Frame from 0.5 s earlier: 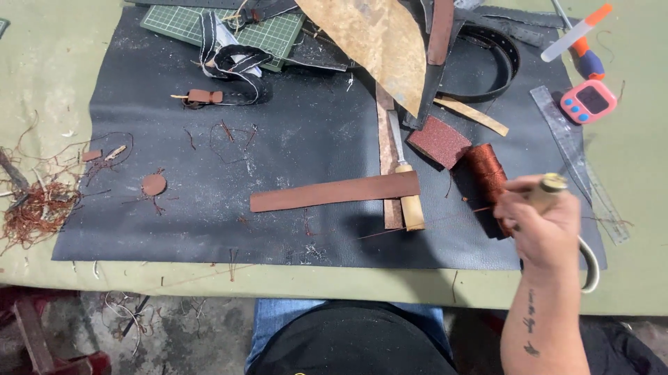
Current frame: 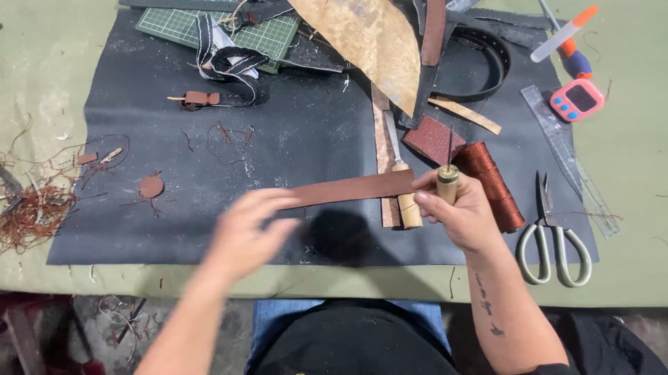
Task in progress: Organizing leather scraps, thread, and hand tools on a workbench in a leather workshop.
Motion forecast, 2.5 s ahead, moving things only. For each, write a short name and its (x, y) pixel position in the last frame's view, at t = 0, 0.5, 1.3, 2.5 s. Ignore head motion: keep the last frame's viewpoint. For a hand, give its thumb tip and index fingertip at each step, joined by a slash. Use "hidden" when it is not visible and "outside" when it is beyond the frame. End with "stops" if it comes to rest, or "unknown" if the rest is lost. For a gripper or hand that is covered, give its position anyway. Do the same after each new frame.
wooden-handled awl: (448, 179) (469, 161) (434, 176) (357, 168)
brown leather strip: (332, 191) (331, 193) (326, 193) (269, 195)
left hand: (286, 218)/(292, 203) (402, 180)/(407, 181) (401, 178)/(392, 171) (317, 140)/(321, 137)
right hand: (417, 195)/(418, 183) (441, 169)/(443, 162) (419, 178)/(420, 175) (354, 174)/(351, 159)

